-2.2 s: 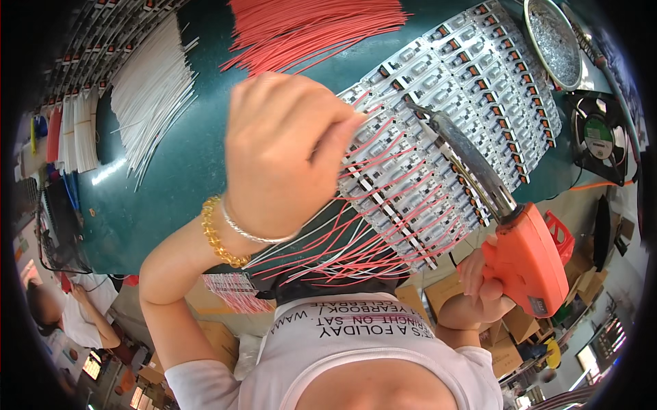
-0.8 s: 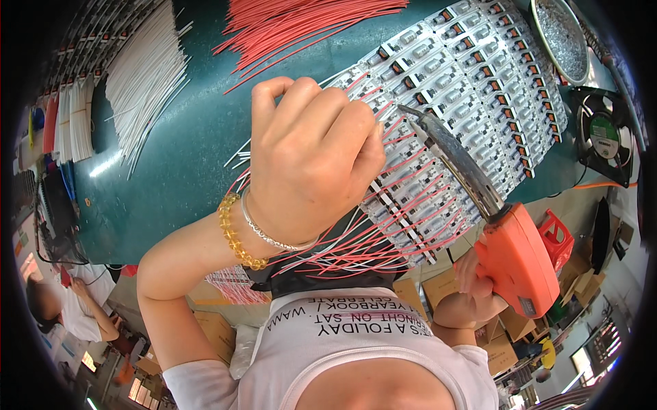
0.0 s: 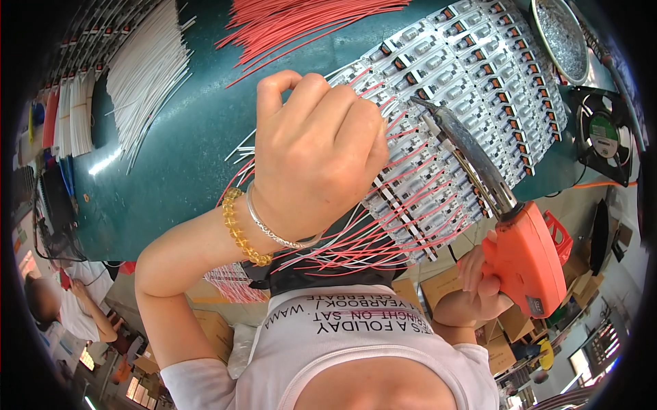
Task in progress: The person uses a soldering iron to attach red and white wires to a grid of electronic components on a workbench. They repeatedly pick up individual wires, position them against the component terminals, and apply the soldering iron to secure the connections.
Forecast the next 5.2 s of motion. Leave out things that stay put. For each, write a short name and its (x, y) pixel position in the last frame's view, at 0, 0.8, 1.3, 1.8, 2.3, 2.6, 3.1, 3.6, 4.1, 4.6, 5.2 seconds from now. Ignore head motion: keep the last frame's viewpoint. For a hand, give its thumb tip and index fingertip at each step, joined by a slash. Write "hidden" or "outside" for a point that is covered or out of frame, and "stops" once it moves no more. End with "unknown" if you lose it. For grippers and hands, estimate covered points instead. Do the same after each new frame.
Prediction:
orange soldering gun: (516, 225) (508, 236) (513, 241) (509, 252) (514, 254) (522, 251) (528, 231) (530, 233) (531, 232) (531, 234) (531, 248)
small bunch of white wires: (390, 118) (397, 127) (398, 128) (411, 143) (410, 145) hidden hidden hidden hidden hidden hidden
small bunch of white wires: hidden hidden hidden hidden hidden hidden (170, 59) (130, 32) (160, 106) (166, 101) (325, 188)
left hand: (363, 121)/(360, 136) (372, 135)/(372, 140) (372, 133)/(373, 140) (385, 150)/(388, 154) (385, 151)/(387, 155) (391, 155)/(391, 153) (171, 65)/(163, 64) (139, 40)/(143, 36) (168, 72)/(155, 82) (191, 63)/(167, 69) (355, 155)/(349, 162)
right hand: (488, 290)/(494, 223) (483, 298)/(483, 251) (489, 301)/(470, 269) (483, 306)/(480, 270) (481, 307)/(489, 255) (490, 305)/(497, 238) (498, 286)/(502, 233) (502, 284)/(503, 232) (504, 285)/(501, 231) (505, 285)/(502, 231) (501, 304)/(505, 242)

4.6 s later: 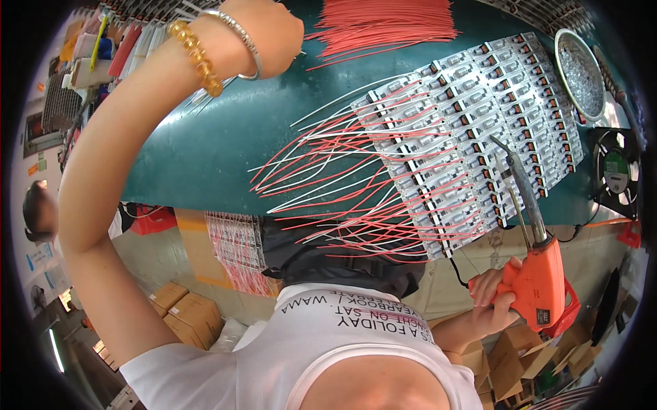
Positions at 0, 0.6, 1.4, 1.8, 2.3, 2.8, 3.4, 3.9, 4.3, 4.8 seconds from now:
orange soldering gun: (540, 254) (539, 268) (519, 279) (528, 280) (522, 285) (520, 292) (523, 293) (517, 299) (520, 298) (505, 303)
small bunch of white wires: (246, 70) (372, 156) (388, 161) (395, 164) (398, 167) (400, 167) (405, 172) (404, 174) (409, 178) (409, 186)
left hand: (276, 47)/(255, 45) (399, 137)/(394, 139) (432, 158)/(426, 159) (435, 158)/(435, 155) (438, 167)/(441, 166) (439, 168)/(441, 168) (444, 178)/(448, 177) (442, 177)/(446, 179) (447, 182)/(450, 180) (449, 187)/(452, 189)
right hand: (511, 301)/(514, 251) (505, 319)/(515, 263) (485, 323)/(491, 278) (496, 326)/(504, 268) (489, 331)/(498, 275) (489, 329)/(473, 315) (490, 335)/(499, 284) (485, 335)/(471, 321) (487, 339)/(498, 284) (471, 341)/(469, 317)

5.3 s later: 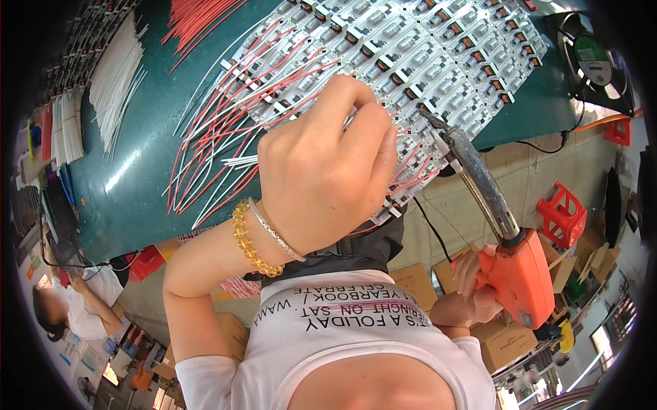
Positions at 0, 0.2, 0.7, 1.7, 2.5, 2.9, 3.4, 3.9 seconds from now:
orange soldering gun: (516, 249) (519, 247) (502, 250) (505, 260) (517, 255) (518, 263) (493, 261) (515, 264)
small bunch of white wires: (318, 148) (345, 159) (332, 162) (342, 171) (341, 171) (344, 170) (354, 182) (352, 181)
left hand: (371, 131)/(373, 128) (378, 142)/(380, 140) (380, 143)/(386, 144) (395, 152)/(399, 148) (390, 142)/(395, 134) (385, 146)/(393, 144) (405, 162)/(408, 165) (405, 162)/(407, 166)
right hand: (482, 307)/(486, 235) (486, 305)/(486, 233) (477, 293)/(471, 273) (481, 308)/(470, 277) (487, 307)/(492, 243) (489, 310)/(492, 250) (469, 306)/(466, 278) (484, 309)/(491, 252)

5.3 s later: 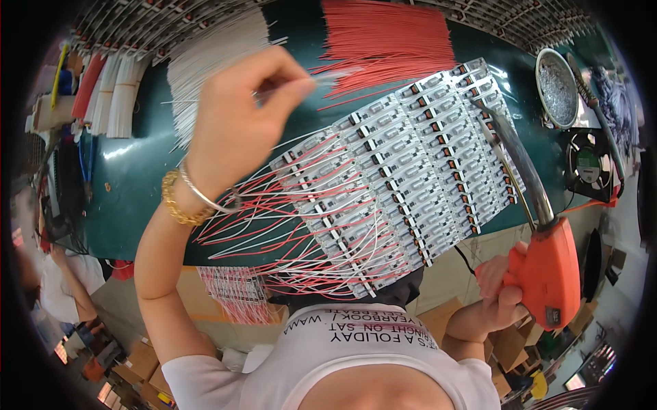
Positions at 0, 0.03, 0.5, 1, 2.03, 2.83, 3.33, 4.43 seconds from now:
orange soldering gun: (548, 236) (547, 228) (513, 190) (502, 191) (507, 204) (513, 215) (497, 223) (508, 236)
small bunch of white wires: (277, 92) (293, 92) (340, 111) (340, 112) (356, 123) (355, 122) (370, 138) (386, 134)
left hand: (305, 82)/(297, 84) (321, 87)/(311, 87) (368, 104)/(354, 108) (365, 107)/(349, 111) (381, 116)/(370, 115) (380, 117)/(369, 118) (382, 126)/(383, 128) (390, 140)/(394, 133)
right hand: (515, 295)/(516, 237) (516, 290)/(515, 232) (503, 257)/(492, 214) (484, 262)/(486, 220) (496, 266)/(488, 226) (497, 274)/(488, 227) (480, 278)/(483, 242) (496, 286)/(487, 239)

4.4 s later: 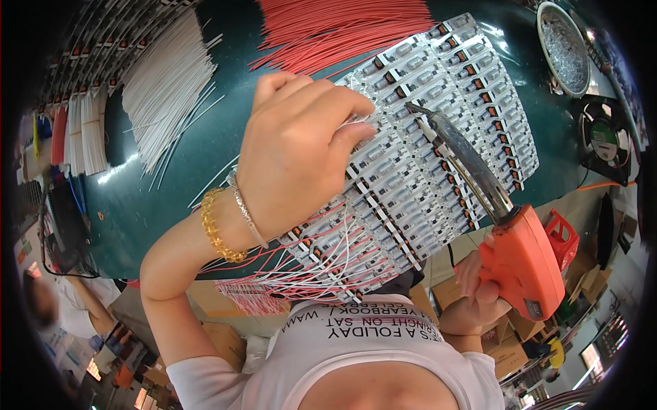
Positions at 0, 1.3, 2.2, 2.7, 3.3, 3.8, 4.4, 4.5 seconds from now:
orange soldering gun: (513, 228) (500, 221) (530, 217) (536, 239) (506, 238) (501, 237) (521, 245) (524, 248)
small bunch of white wires: (351, 123) (379, 119) hidden hidden hidden hidden hidden hidden
small bunch of white wires: hidden hidden hidden (216, 117) (375, 139) (377, 138) (380, 138) (381, 142)
left hand: (358, 128)/(359, 121) (367, 123)/(369, 123) (195, 111)/(188, 94) (252, 110)/(242, 106) (368, 141)/(362, 145) (367, 140)/(362, 145) (365, 138)/(361, 144) (367, 142)/(366, 150)
right hand: (496, 290)/(491, 227) (478, 288)/(487, 226) (504, 285)/(500, 223) (506, 300)/(502, 234) (481, 304)/(478, 245) (472, 301)/(476, 251) (498, 302)/(488, 243) (495, 308)/(490, 241)

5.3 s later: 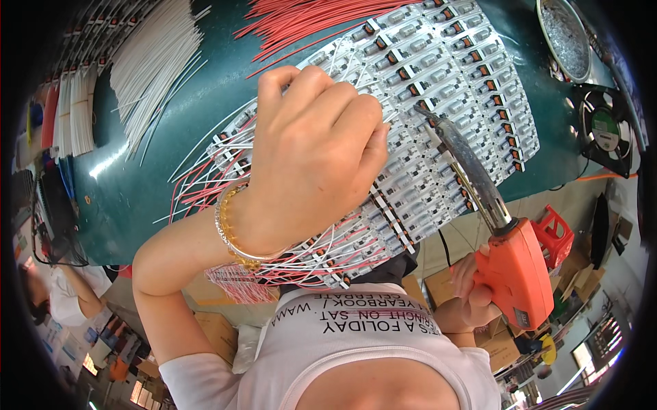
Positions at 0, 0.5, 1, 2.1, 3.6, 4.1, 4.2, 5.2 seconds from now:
orange soldering gun: (509, 239) (504, 249) (504, 250) (495, 254) (516, 258) (522, 248) (525, 250) (532, 251)
small bunch of white wires: (388, 123) (401, 138) (399, 136) (408, 145) hidden hidden hidden hidden
small bunch of white wires: hidden hidden hidden hidden hidden (180, 46) (182, 42) (138, 73)
left hand: (368, 126)/(366, 134) (377, 143)/(378, 143) (378, 142)/(374, 142) (394, 145)/(393, 150) (395, 146)/(397, 148) (174, 57)/(170, 48) (171, 55)/(166, 47) (177, 66)/(168, 68)
right hand: (485, 299)/(486, 240) (472, 300)/(478, 251) (470, 306)/(478, 250) (470, 307)/(473, 264) (484, 310)/(492, 247) (485, 296)/(495, 245) (488, 296)/(498, 245) (498, 297)/(502, 244)

